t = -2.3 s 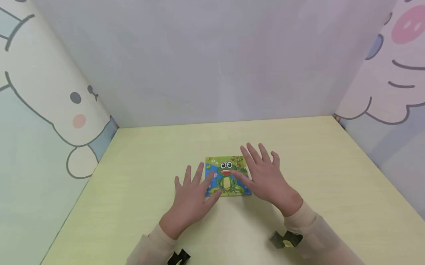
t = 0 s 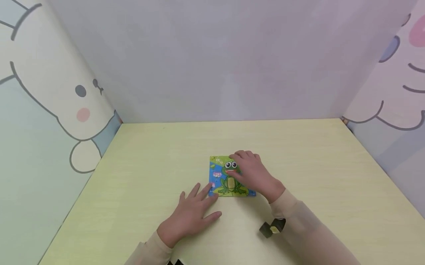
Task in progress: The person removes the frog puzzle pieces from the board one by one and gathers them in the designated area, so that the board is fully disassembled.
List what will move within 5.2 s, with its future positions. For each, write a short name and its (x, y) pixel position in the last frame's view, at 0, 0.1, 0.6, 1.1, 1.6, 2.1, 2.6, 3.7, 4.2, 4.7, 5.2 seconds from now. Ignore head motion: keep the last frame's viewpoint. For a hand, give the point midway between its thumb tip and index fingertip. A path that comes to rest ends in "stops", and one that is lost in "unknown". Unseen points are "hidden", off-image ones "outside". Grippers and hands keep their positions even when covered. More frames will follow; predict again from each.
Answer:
green and blue corner puzzle piece: (217, 163) (217, 163) (217, 163) (217, 163) (216, 166) (215, 166) (215, 165) (217, 165) (228, 161) (256, 159) (265, 164)
right hand: (229, 167) (228, 167) (223, 168) (218, 168) (217, 168) (217, 169) (217, 169) (218, 161) (230, 157) (258, 154) (267, 159)

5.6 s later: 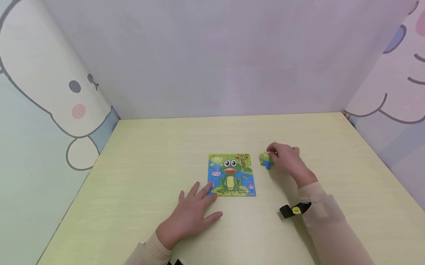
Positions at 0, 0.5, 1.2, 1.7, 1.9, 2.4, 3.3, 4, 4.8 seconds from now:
right hand: (271, 153) (272, 146) (248, 154) (232, 159) (228, 159) (221, 162) (223, 166) (224, 160) (229, 160)

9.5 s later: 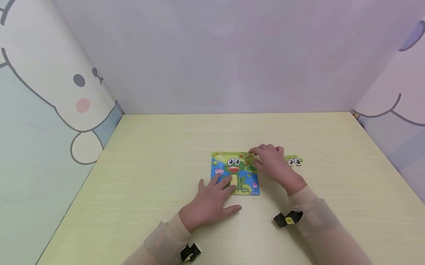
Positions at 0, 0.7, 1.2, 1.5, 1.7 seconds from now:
right hand: (252, 158) (243, 166) stops

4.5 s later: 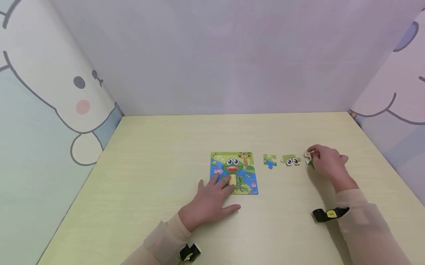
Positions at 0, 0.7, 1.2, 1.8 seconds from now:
left hand: (237, 199) (237, 200) (235, 200) (228, 209)
right hand: (316, 152) (315, 151) (311, 151) (296, 149)

